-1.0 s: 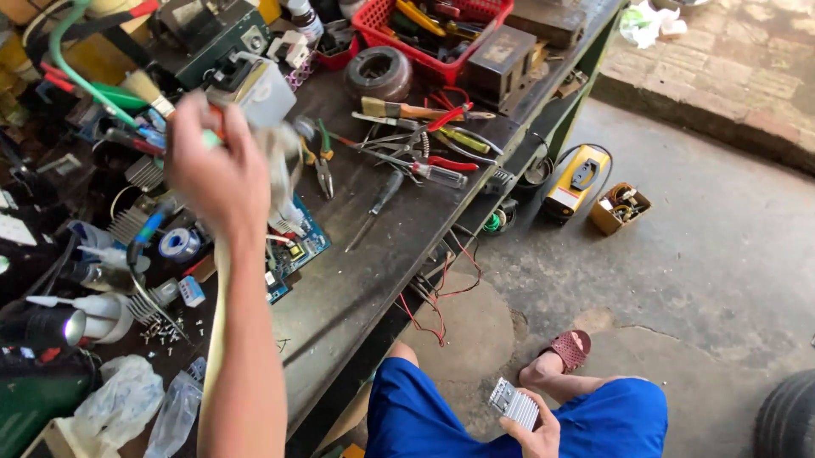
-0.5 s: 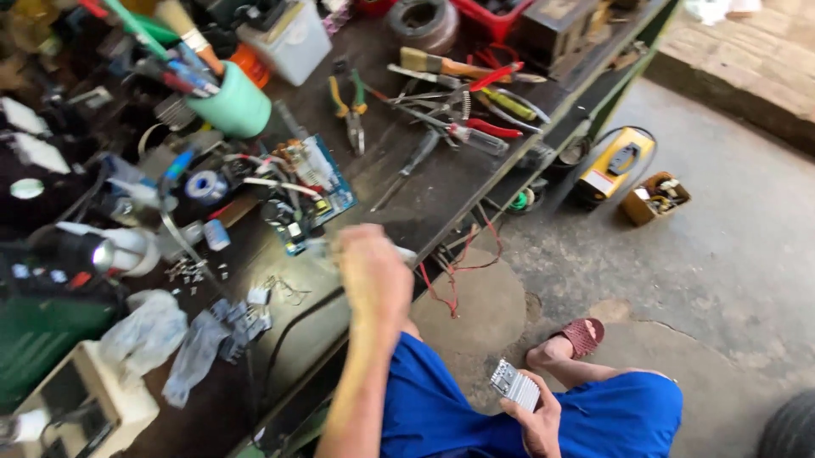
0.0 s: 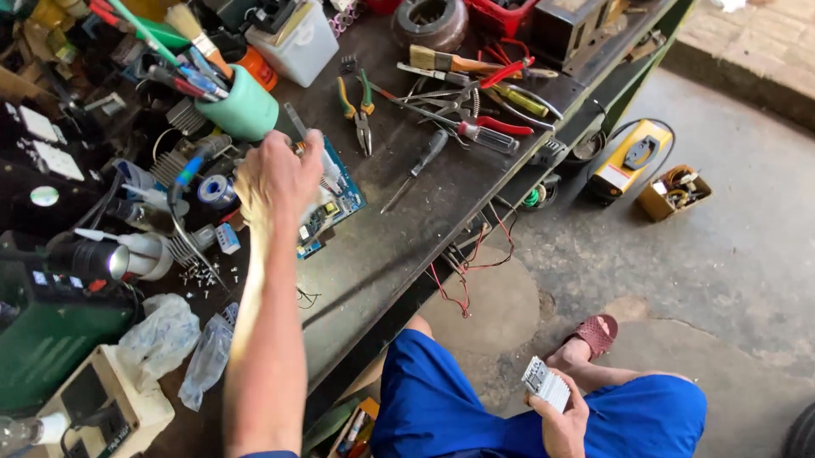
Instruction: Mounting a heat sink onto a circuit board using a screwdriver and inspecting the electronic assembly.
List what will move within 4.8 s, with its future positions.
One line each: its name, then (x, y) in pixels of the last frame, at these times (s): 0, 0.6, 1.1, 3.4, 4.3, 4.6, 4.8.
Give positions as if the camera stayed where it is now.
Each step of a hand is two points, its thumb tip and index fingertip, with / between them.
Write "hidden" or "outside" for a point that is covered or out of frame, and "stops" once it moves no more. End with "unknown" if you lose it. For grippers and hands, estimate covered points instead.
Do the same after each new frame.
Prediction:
finned aluminium heat sink: (546, 384) (537, 386) (537, 388) (555, 395) (474, 296) (618, 309) (595, 309)
blue circuit board with copper coil: (318, 197) (237, 184) (320, 244) (358, 245) (331, 250) stops
beige cloth face mask: (333, 249) (185, 233) (265, 330) (315, 362) (402, 361) (440, 190) (438, 158)
left hand: (309, 132)/(287, 146) (214, 126)/(195, 127) (313, 219)/(290, 217) (344, 299)/(329, 288) (374, 339)/(371, 318) (474, 192)/(475, 210) (475, 164)/(471, 154)
right hand: (531, 398)/(547, 372) (521, 402)/(536, 373) (522, 405)/(535, 375) (549, 414)/(552, 372) (459, 329)/(494, 274) (624, 314)/(630, 287) (579, 332)/(611, 290)

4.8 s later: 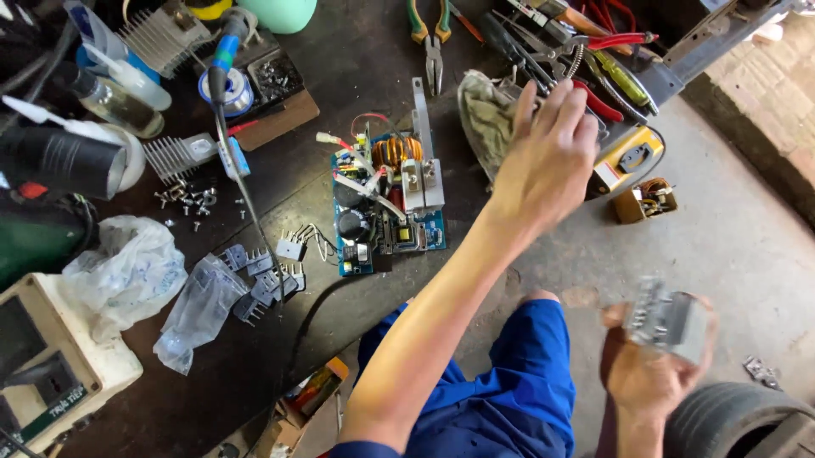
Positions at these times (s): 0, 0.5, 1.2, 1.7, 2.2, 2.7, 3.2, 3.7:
finned aluminium heat sink: (670, 322) (513, 261) (483, 176) (445, 85) (471, 64) (503, 74) (555, 50) (568, 6)
blue circuit board with copper coil: (387, 200) (396, 190) (393, 166) (385, 165) (409, 139) (454, 145) (418, 151) (389, 110)
left hand: (583, 139)/(582, 126) (374, 238)/(340, 214) (373, 225)/(346, 212) (324, 177)/(323, 184) (366, 163)/(376, 167) (433, 189)/(446, 176) (465, 192)/(438, 189) (467, 188)/(417, 171)
right hand: (654, 344)/(685, 305) (515, 301)/(540, 234) (510, 206)/(520, 122) (471, 85)/(469, 45) (505, 46)/(472, 29) (551, 65)/(503, 21) (629, 5)/(538, 14) outside

